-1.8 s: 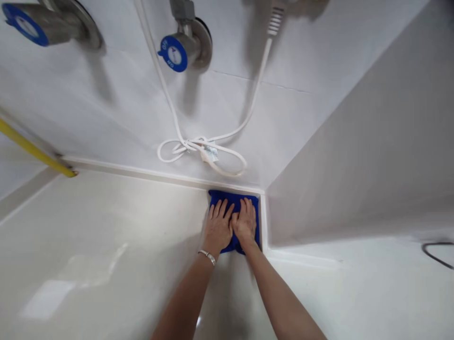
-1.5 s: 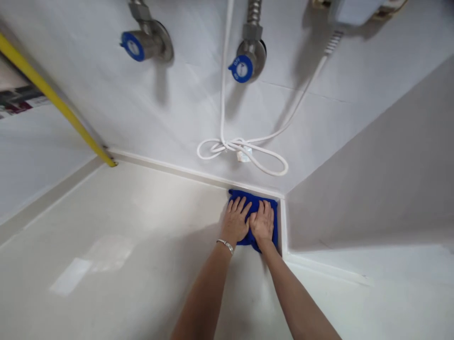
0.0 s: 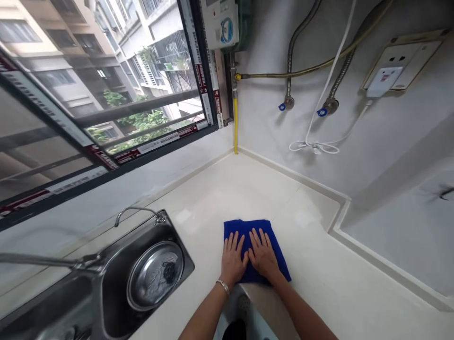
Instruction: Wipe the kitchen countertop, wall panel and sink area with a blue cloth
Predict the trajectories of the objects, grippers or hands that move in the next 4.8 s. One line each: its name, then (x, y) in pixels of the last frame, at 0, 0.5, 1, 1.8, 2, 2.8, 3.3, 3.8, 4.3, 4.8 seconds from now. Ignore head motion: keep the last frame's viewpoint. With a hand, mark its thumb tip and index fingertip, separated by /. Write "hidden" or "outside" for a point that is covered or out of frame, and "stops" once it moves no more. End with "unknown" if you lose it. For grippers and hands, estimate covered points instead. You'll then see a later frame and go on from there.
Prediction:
blue cloth: (254, 249) (250, 273) (207, 243) (182, 206) (181, 200) (203, 183) (224, 173) (247, 183) (257, 217) (261, 263)
left hand: (244, 253)/(244, 236) (238, 285)/(239, 265) (198, 253)/(196, 238) (178, 210)/(172, 205) (178, 202)/(171, 197) (201, 183)/(194, 179) (221, 173)/(218, 168) (243, 184)/(242, 176) (252, 220)/(252, 206) (251, 271)/(253, 248)
right hand: (250, 250)/(249, 233) (245, 272)/(238, 253) (203, 243)/(195, 230) (178, 204)/(175, 197) (179, 196)/(177, 191) (202, 179)/(200, 174) (222, 169)/(224, 163) (248, 179)/(252, 172) (258, 212)/(264, 202) (260, 256)/(265, 240)

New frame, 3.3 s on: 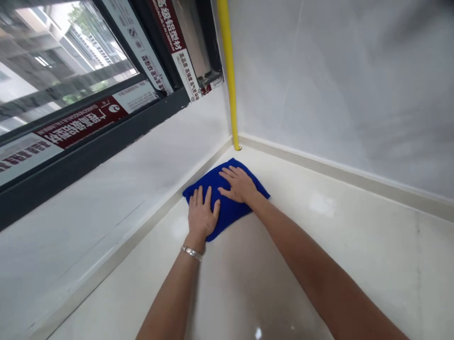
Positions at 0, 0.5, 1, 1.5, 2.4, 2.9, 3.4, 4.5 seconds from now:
blue cloth: (223, 195) (282, 222) outside outside outside (283, 294) (172, 292) outside
left hand: (217, 201)/(209, 187) (275, 228)/(267, 205) outside/(332, 327) outside outside (269, 306)/(263, 272) (159, 307)/(153, 280) outside
right hand: (218, 189)/(219, 173) (280, 209)/(283, 189) (344, 326)/(345, 283) outside outside (279, 286)/(288, 255) (168, 285)/(172, 254) outside

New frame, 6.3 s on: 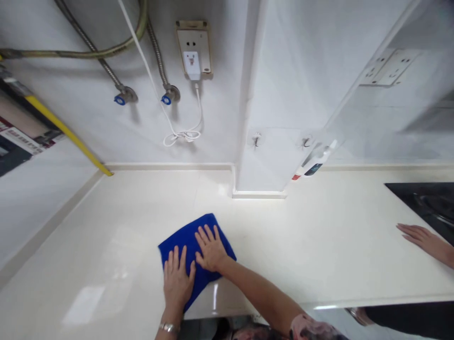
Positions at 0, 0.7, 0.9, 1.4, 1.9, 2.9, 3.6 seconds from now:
blue cloth: (195, 255) (268, 273) (297, 274) (324, 262) (266, 220) (212, 217) (215, 186)
left hand: (191, 264)/(185, 248) (261, 281)/(261, 260) (289, 283)/(292, 262) (316, 266)/(322, 248) (257, 223)/(261, 211) (208, 218)/(207, 205) (210, 184)/(211, 175)
right hand: (195, 256)/(196, 234) (274, 283)/(268, 260) (303, 285)/(299, 262) (321, 258)/(328, 243) (264, 217)/(270, 205) (210, 215)/(211, 200) (216, 184)/(219, 175)

